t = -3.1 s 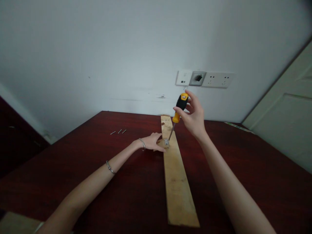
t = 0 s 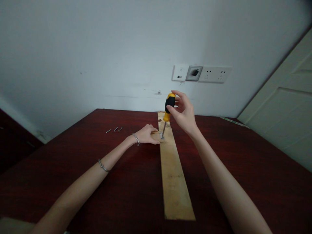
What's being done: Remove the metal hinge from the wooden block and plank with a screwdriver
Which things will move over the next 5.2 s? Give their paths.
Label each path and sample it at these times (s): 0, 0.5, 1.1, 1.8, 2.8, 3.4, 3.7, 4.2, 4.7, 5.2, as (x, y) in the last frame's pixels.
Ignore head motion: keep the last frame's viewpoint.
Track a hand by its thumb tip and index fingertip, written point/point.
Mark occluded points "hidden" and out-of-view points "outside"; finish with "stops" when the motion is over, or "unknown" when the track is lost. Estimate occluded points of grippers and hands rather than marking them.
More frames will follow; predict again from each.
right hand: (167, 107)/(171, 92) (166, 106)/(172, 90) (170, 103)/(177, 88) (166, 106)/(174, 91) (164, 110)/(166, 96) (168, 108)/(171, 90) (163, 110)/(167, 95) (165, 109)/(169, 94) (166, 108)/(169, 91) (165, 109)/(171, 91)

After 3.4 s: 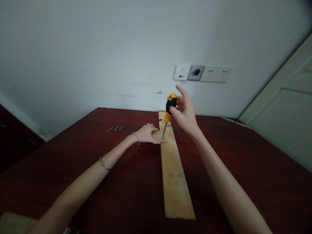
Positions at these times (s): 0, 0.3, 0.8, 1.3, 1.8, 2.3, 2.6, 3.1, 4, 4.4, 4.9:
yellow and black screwdriver: (169, 114) (168, 114) (169, 114) (168, 113) (168, 112) (171, 110) (176, 114) (172, 139) (170, 141) stops
left hand: (161, 144)/(159, 134) (161, 144)/(159, 134) (160, 144)/(159, 133) (160, 144)/(159, 133) (161, 144)/(159, 133) (160, 145)/(159, 133) (157, 141)/(156, 129) (155, 140)/(156, 128) (156, 141)/(156, 129) (156, 142)/(157, 129) (157, 144)/(160, 129)
right hand: (169, 108)/(172, 89) (164, 110)/(169, 94) (166, 108)/(171, 93) (167, 107)/(171, 91) (166, 108)/(172, 90) (170, 105)/(177, 88) (174, 105)/(180, 93) (168, 128)/(169, 122) (165, 132)/(168, 125) (167, 126)/(165, 124) (161, 132)/(163, 135)

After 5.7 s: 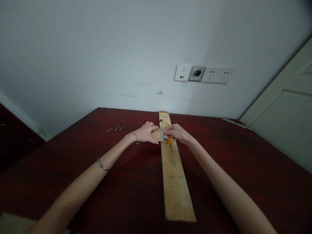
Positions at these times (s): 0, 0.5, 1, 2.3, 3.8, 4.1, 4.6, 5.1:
small wooden block: (156, 135) (157, 134) (156, 133) (155, 131) (150, 135) (122, 135) (101, 144) (103, 145)
small metal hinge: (163, 135) (164, 133) (163, 131) (164, 130) (164, 127) (162, 128) (151, 131) (144, 135)
silver screw: hidden hidden hidden hidden (161, 130) (158, 132) (146, 137) (140, 140)
left hand: (158, 145)/(159, 130) (158, 144)/(159, 130) (158, 143)/(160, 129) (156, 142)/(160, 126) (150, 141)/(152, 130) (123, 142)/(125, 131) (103, 149)/(104, 139) (104, 151)/(105, 139)
right hand: (162, 133)/(165, 135) (163, 130)/(164, 133) (162, 129)/(164, 132) (161, 127)/(165, 131) (162, 123)/(162, 125) (160, 124)/(160, 126) (148, 128)/(147, 131) (140, 132)/(140, 135)

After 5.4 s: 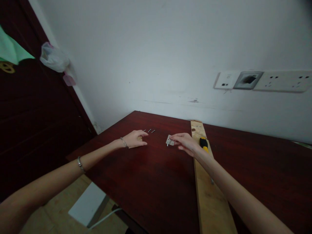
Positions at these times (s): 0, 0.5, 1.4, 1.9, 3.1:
small metal hinge: (170, 140) (163, 142) (158, 146) (151, 146) (149, 146)
silver screw: (167, 144) (160, 145) hidden hidden hidden
left hand: (146, 145)/(148, 137) (162, 149)/(160, 140) (157, 143)/(155, 143) (136, 131)/(135, 132) (160, 125)/(163, 122)
right hand: (169, 137)/(169, 140) (162, 139)/(162, 141) (156, 143)/(158, 146) (148, 144)/(150, 145) unknown

